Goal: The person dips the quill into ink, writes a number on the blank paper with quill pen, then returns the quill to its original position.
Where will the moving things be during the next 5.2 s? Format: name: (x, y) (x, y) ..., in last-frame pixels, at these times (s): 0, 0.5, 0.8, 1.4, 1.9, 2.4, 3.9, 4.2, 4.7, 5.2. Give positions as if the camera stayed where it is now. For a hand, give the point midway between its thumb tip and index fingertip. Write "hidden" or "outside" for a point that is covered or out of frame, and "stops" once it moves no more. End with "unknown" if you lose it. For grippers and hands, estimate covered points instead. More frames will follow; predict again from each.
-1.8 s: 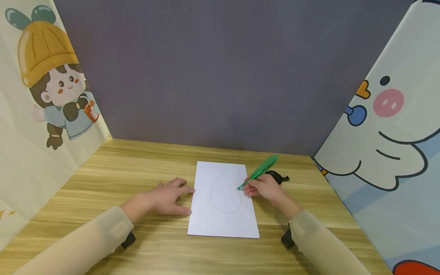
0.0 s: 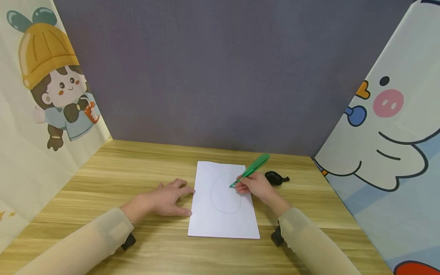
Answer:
green feather quill pen: (250, 170) (249, 170) (248, 169) (243, 169) (242, 170) (239, 171) (234, 173) (234, 174) (232, 176) (231, 177)
right hand: (240, 181) (240, 181) (238, 181) (233, 181) (232, 181) (229, 182) (224, 186) (224, 187) (223, 190) (222, 191)

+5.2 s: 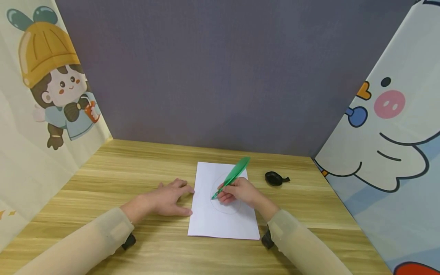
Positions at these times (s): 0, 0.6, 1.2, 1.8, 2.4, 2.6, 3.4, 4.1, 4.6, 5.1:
green feather quill pen: (231, 177) (236, 175) (263, 176) (279, 179) (282, 178) (284, 177) (280, 185) (274, 180) (280, 183) (294, 184)
right hand: (222, 191) (228, 188) (255, 187) (269, 189) (272, 188) (273, 187) (273, 184) (279, 169) (284, 170) (295, 175)

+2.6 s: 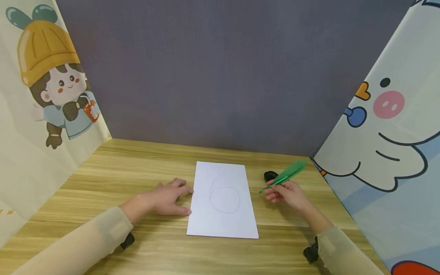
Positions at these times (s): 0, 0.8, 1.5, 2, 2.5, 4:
green feather quill pen: (283, 177) (280, 185) (273, 179) (279, 183) (294, 184) (290, 192)
right hand: (272, 187) (272, 183) (278, 169) (283, 170) (294, 175) (290, 185)

